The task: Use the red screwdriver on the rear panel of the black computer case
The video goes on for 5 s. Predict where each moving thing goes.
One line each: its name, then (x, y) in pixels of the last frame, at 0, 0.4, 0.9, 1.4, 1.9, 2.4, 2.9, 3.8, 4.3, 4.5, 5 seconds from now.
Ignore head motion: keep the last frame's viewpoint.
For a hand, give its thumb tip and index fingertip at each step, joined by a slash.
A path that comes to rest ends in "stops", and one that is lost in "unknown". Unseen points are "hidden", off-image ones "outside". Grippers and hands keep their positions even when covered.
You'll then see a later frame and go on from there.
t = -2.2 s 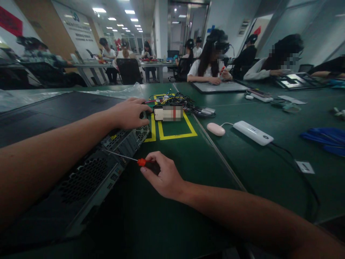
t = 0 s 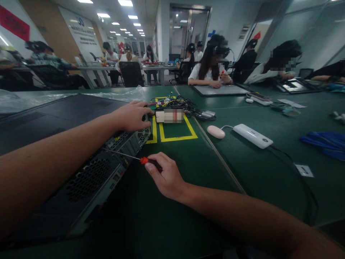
right hand: (145, 164)/(144, 163) (146, 168)/(148, 163) (145, 167)/(148, 164) (146, 168)/(147, 163) (145, 168)/(145, 162) (145, 168)/(147, 163) (144, 169)/(147, 163) (144, 168)/(146, 163) (143, 170)/(146, 161) (145, 168)/(147, 163) (144, 168)/(147, 163)

